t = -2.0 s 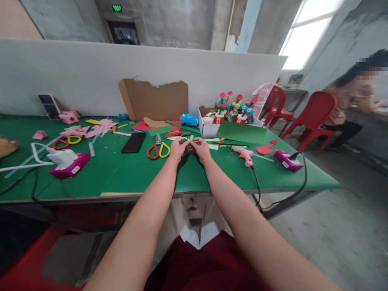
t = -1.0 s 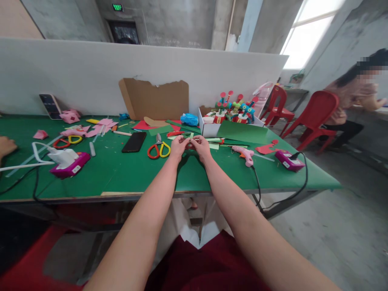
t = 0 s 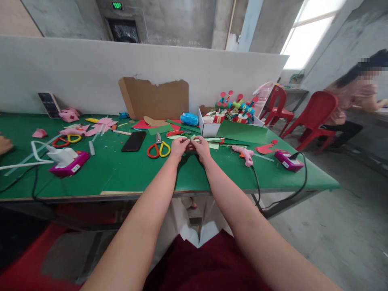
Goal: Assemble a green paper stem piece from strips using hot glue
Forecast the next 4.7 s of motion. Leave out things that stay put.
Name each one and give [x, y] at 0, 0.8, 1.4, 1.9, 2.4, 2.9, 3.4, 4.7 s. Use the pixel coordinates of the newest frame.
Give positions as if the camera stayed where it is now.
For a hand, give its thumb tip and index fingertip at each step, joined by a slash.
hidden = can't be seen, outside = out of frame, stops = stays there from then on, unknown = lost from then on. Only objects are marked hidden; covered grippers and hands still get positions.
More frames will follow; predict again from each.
right hand: [188, 137]/[193, 140] [193, 133]/[195, 140] [196, 130]/[195, 139] [190, 136]/[195, 139] [189, 137]/[194, 140] [190, 138]/[194, 139] [191, 141]/[193, 140] [190, 136]/[192, 142]

